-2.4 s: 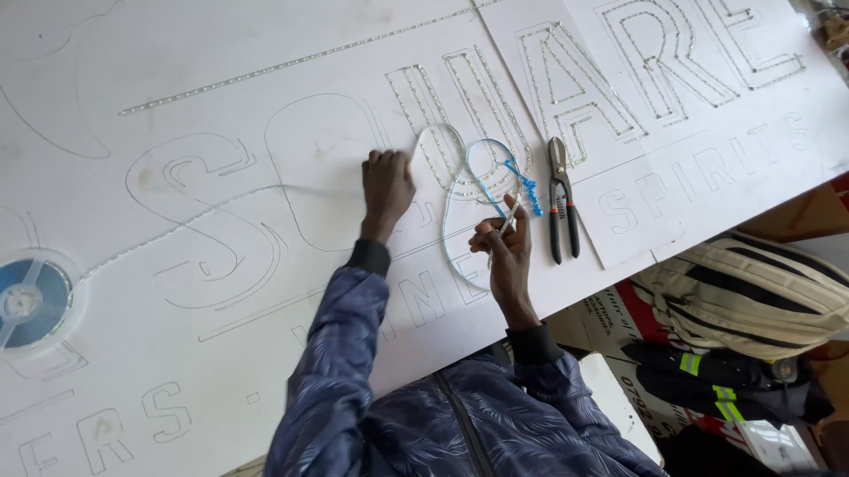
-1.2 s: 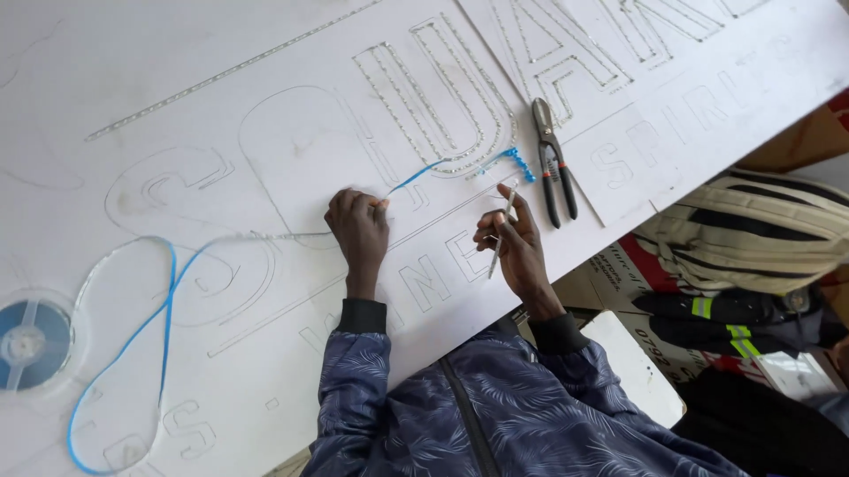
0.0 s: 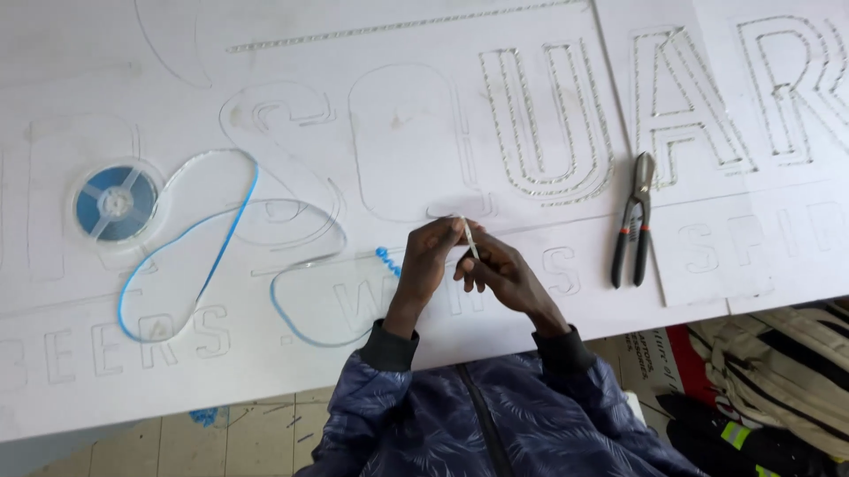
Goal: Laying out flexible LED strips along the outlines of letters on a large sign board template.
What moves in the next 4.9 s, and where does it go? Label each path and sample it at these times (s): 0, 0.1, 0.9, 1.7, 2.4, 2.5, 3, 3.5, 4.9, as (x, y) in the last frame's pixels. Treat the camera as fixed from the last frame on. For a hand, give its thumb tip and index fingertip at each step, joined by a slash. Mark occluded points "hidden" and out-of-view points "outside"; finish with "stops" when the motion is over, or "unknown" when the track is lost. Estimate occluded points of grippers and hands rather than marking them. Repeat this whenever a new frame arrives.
flexible LED strip with blue backing: (276, 285) (275, 284) (264, 286) (277, 274) (273, 268) (271, 268) (274, 275) (309, 240) (312, 224)
left hand: (462, 215)/(479, 228) (473, 216)/(483, 214) (436, 230)/(440, 205) (505, 229)/(506, 217) (440, 243)/(442, 241) (442, 242)/(444, 250) (456, 254)/(460, 263) (259, 223)/(265, 225) (422, 250)/(417, 259)
right hand: (462, 262)/(453, 223) (482, 256)/(469, 232) (458, 196)/(436, 196) (510, 219)/(505, 211) (442, 234)/(443, 228) (457, 230)/(459, 224) (495, 232)/(497, 228) (507, 226)/(508, 224) (448, 234)/(452, 225)

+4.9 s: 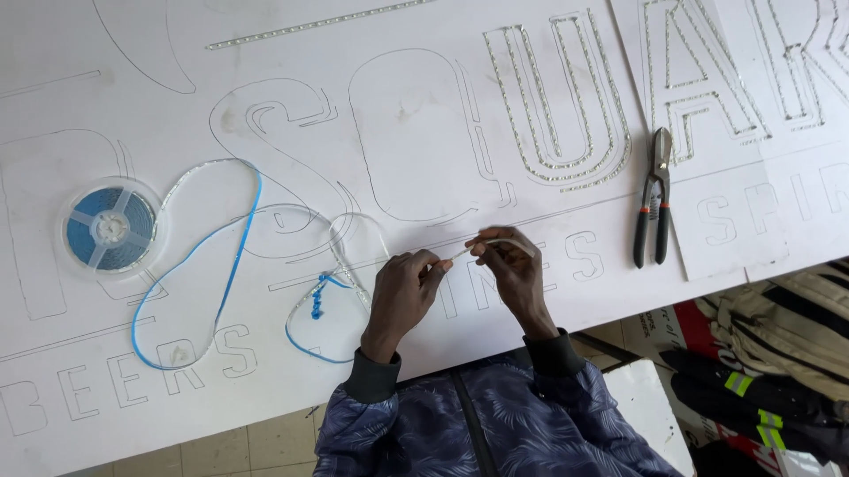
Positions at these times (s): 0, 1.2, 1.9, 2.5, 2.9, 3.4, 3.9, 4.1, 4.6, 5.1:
flexible LED strip with blue backing: (332, 245) (331, 223) (321, 223) stops
left hand: (449, 262)/(442, 271) (375, 227)/(371, 243) (388, 228)/(389, 229) stops
right hand: (474, 244)/(476, 232) (477, 231)/(474, 227) (473, 201)/(467, 173) (469, 202)/(466, 173) stops

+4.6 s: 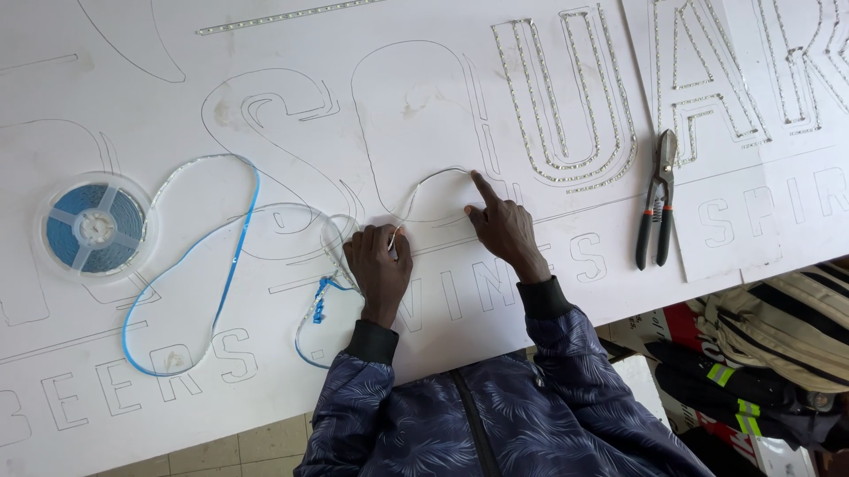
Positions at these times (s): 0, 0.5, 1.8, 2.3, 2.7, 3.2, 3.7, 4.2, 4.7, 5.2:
right hand: (471, 208)/(475, 175) (472, 209)/(475, 175) (442, 155)/(465, 130) (366, 111)/(353, 79) (396, 233)/(389, 202) (454, 217)/(448, 200) (458, 205)/(455, 185) (442, 188)/(450, 163) stops

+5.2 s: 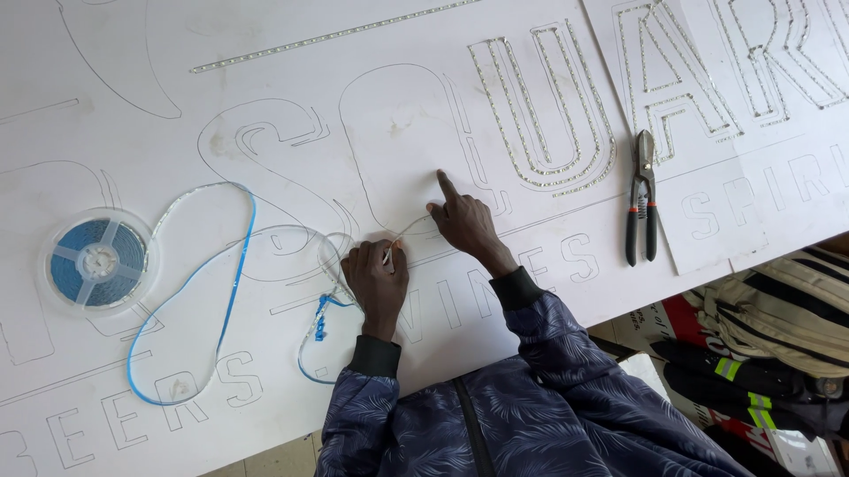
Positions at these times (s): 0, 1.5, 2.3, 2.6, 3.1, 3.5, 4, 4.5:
flexible LED strip with blue backing: (325, 244) (349, 289) (342, 285) (346, 282) stops
left hand: (395, 243)/(394, 246) (490, 323)/(479, 294) (421, 253)/(426, 242) (410, 235)/(407, 226) (407, 234)/(400, 218) stops
right hand: (432, 205)/(440, 174) (543, 177)/(535, 159) (435, 225)/(432, 222) (394, 173)/(398, 173) (391, 181)/(389, 177) (389, 176)/(385, 168) stops

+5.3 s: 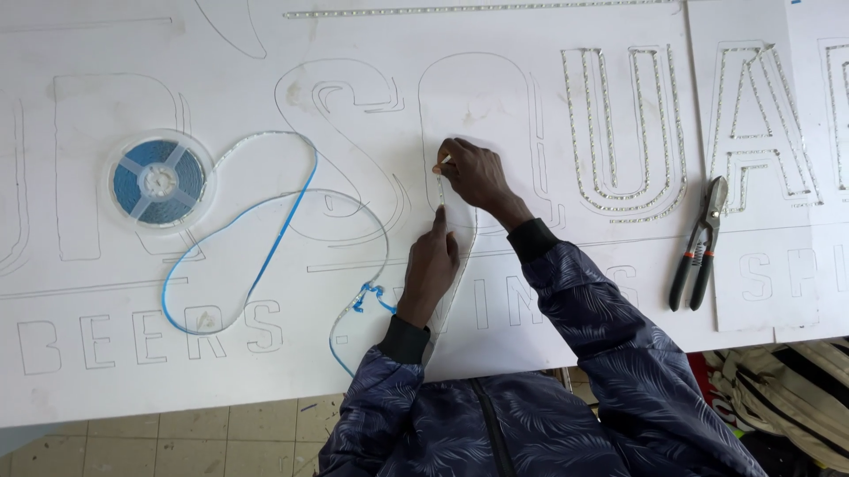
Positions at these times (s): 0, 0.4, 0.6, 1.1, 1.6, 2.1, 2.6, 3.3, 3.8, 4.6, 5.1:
flexible LED strip with blue backing: (387, 254) (387, 255) (387, 255) (387, 254) (421, 367) (447, 317) (455, 305) (455, 307) (454, 306) (457, 301) (458, 299)
left hand: (451, 236)/(444, 210) (451, 235)/(444, 206) (450, 235)/(445, 206) (451, 236)/(443, 209) (435, 208)/(436, 191) (442, 199)/(437, 187) (444, 202)/(441, 187) (444, 202)/(441, 175) (447, 211)/(440, 186) (441, 208)/(442, 208) (445, 210)/(430, 199)

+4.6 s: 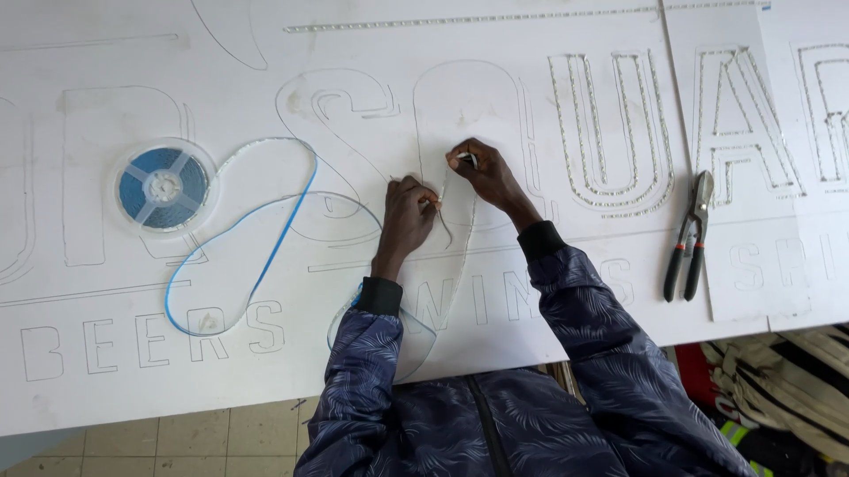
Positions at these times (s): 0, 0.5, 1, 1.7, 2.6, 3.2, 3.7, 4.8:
flexible LED strip with blue backing: (454, 294) (455, 292) (453, 294) (451, 299) (448, 298) (411, 297) (371, 202) (423, 147)
left hand: (436, 204)/(437, 204) (440, 204)/(425, 194) (438, 212)/(438, 201) (438, 213)/(440, 204) (438, 200)/(441, 190) (410, 233)/(440, 232) (293, 185)/(300, 184) (441, 182)/(438, 174)
right hand: (447, 161)/(447, 158) (437, 156)/(433, 150) (436, 158)/(433, 152) (436, 161)/(435, 157) (440, 184)/(455, 152) (453, 200)/(459, 169) (490, 112)/(495, 89) outside

